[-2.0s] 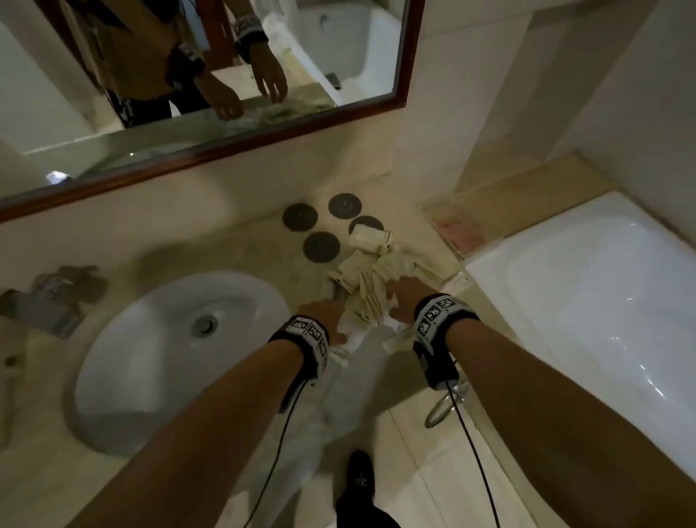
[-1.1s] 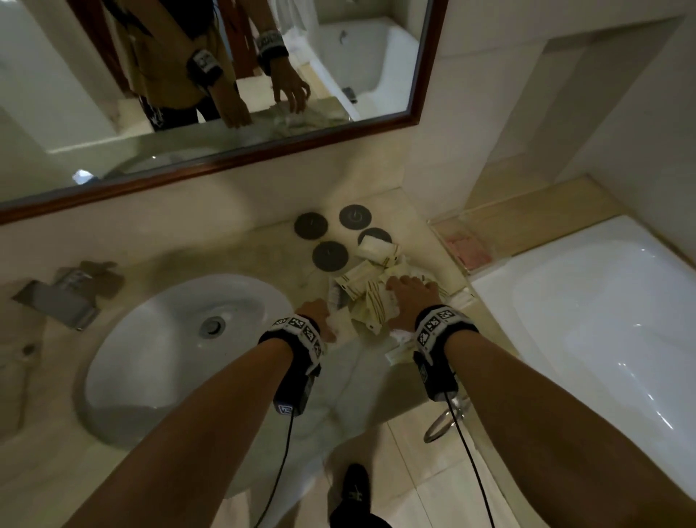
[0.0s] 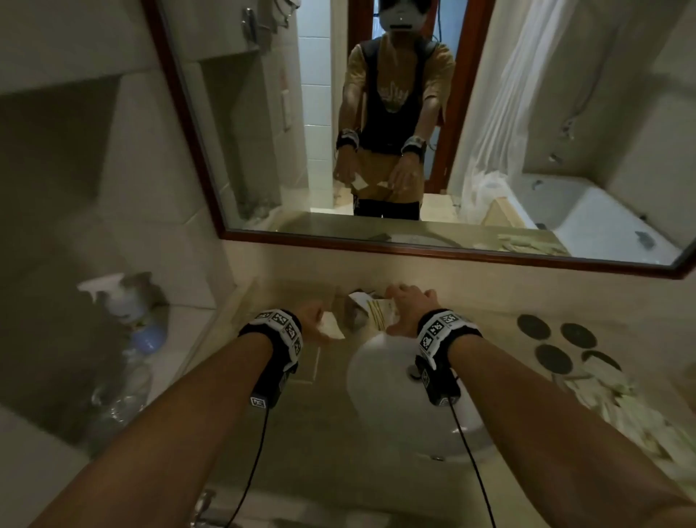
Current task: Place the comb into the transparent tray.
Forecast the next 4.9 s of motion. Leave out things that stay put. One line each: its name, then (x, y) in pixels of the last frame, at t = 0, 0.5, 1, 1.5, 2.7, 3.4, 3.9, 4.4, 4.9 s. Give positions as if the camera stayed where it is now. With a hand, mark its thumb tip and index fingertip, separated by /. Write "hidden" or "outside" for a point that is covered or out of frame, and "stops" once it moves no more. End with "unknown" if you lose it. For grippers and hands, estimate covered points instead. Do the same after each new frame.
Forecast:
small cream packet: (331, 326) (279, 333) (289, 344) (304, 348) hidden hidden hidden hidden hidden
stack of cream packets: (382, 314) (327, 300) (317, 308) (319, 314) (280, 333) (273, 335) (283, 327) stops
left hand: (327, 340)/(313, 316) (276, 347)/(268, 330) (282, 355)/(281, 341) (297, 358)/(300, 344) (259, 347)/(260, 339) (261, 345)/(262, 341) (260, 341)/(261, 338) (262, 343)/(262, 340) (273, 333)/(274, 332)
right hand: (388, 328)/(387, 297) (332, 313)/(332, 288) (320, 321)/(323, 299) (320, 329)/(330, 306) (285, 350)/(291, 327) (287, 360)/(281, 342) (282, 349)/(275, 336) (290, 343)/(285, 332) (298, 338)/(308, 331)

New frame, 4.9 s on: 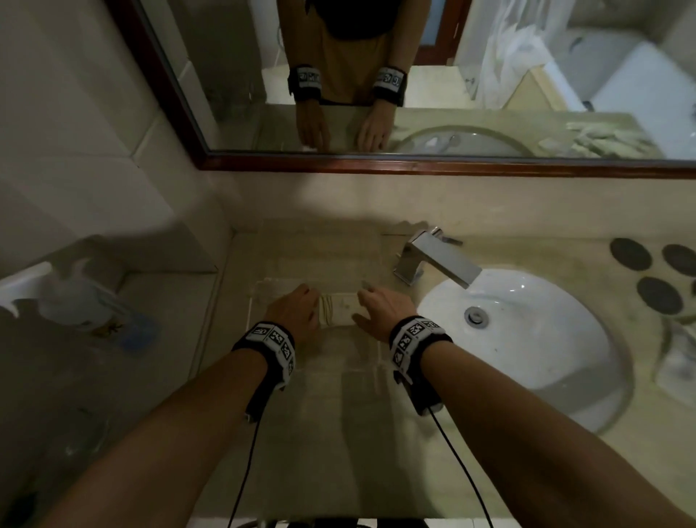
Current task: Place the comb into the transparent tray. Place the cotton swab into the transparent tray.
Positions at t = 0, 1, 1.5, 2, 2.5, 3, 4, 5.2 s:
cream sachet with yellow mark: hidden hidden hidden outside outside outside outside (362, 376)
flat cream sachet: hidden hidden hidden outside outside outside outside (398, 317)
left hand: (314, 309)/(313, 304) (658, 332)/(656, 325) outside outside outside outside (657, 373)/(640, 341) (342, 397)/(319, 367)
right hand: (352, 313)/(362, 300) outside outside outside outside outside outside (402, 310)/(396, 298)

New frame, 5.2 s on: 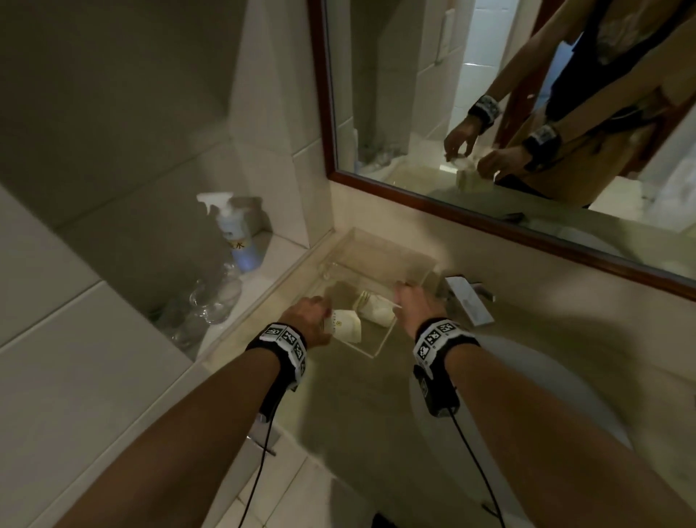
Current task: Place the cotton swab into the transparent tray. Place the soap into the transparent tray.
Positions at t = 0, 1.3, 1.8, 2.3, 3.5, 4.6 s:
cream sachet with yellow mark: (345, 326) (381, 306) (380, 304) hidden hidden hidden
flat cream sachet: (389, 303) (413, 283) (396, 283) (359, 289) (367, 297) hidden
left hand: (329, 338)/(326, 313) (368, 308)/(376, 301) (367, 304)/(375, 300) (340, 302)/(345, 289) (343, 297)/(346, 290) (413, 280)/(411, 273)
right hand: (398, 304)/(399, 295) (420, 295)/(424, 295) (408, 295)/(412, 297) (373, 315)/(370, 302) (372, 317)/(376, 300) (447, 314)/(453, 319)

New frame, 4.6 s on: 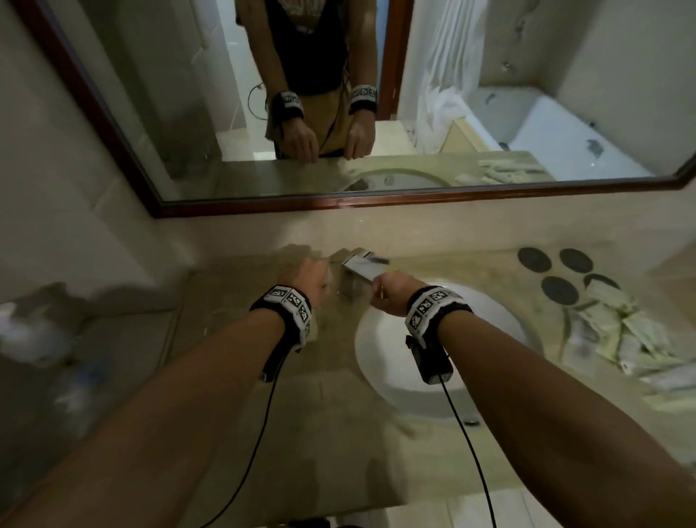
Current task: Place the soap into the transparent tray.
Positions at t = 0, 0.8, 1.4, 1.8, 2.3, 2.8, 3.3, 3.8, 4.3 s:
small cream sachet: (601, 317) (601, 317) (601, 317) (601, 317) (611, 317) (605, 317) (602, 300) (580, 283) (440, 354)
flat cream packet: hidden (653, 330) (653, 330) (653, 330) (654, 322) (645, 319) (647, 303) (633, 286) (485, 305)
left hand: (326, 284)/(320, 278) (634, 350)/(619, 338) (629, 337)/(622, 329) (631, 329)/(625, 317) (624, 331)/(614, 299) (614, 332)/(599, 303) (608, 299)/(596, 285) (583, 283)/(567, 285) (437, 349)/(436, 311)
right hand: (373, 298)/(378, 299) (683, 390)/(693, 393) (685, 373)/outside (683, 356)/(691, 363) (662, 339)/(667, 319) (658, 331)/(654, 315) (664, 295)/(657, 297) (647, 291)/(639, 270) (509, 324)/(490, 311)

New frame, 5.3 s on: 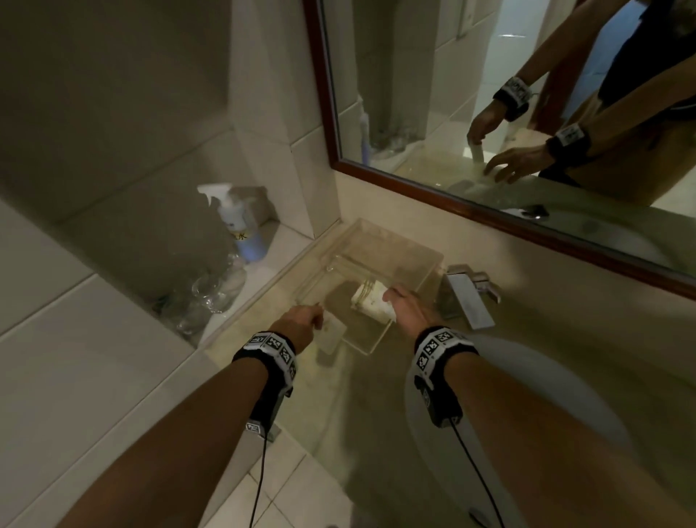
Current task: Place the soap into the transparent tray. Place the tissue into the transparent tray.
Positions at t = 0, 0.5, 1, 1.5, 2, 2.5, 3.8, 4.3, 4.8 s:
small cream sachet: (329, 332) (335, 302) (335, 291) (349, 294) (345, 291) (335, 284) stops
flat cream packet: (380, 299) (386, 289) (349, 260) (354, 258) (339, 254) (316, 261) (324, 267) (318, 262) (322, 279)
left hand: (306, 323)/(319, 327) (323, 303)/(327, 300) (321, 295)/(324, 284) (336, 297)/(338, 279) (335, 299)/(334, 278) (316, 270)/(321, 269) (314, 271)/(315, 267) (315, 269)/(315, 267) (360, 266)/(362, 261)
right hand: (388, 305)/(385, 303) (408, 308)/(392, 291) (376, 285)/(365, 271) (380, 285)/(374, 276) (362, 281)/(358, 270) (340, 281)/(335, 274) (335, 300)/(334, 290) (341, 288)/(340, 286) (382, 280)/(389, 284)

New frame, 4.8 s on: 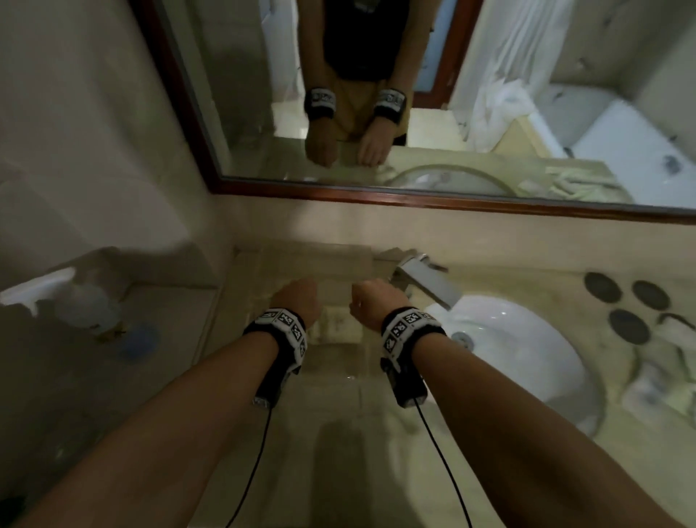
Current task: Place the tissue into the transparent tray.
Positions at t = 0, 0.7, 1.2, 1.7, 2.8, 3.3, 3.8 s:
flat cream packet: (306, 339) (372, 380) hidden hidden hidden hidden hidden
rectangular cream packet: (677, 333) (677, 333) (677, 333) hidden (676, 332) (682, 320) (689, 300)
left hand: (317, 297)/(311, 290) (645, 358)/(625, 344) outside outside outside/(683, 341) outside/(686, 344) outside/(677, 322)
right hand: (352, 302)/(358, 302) (676, 392)/(675, 392) outside outside outside outside outside

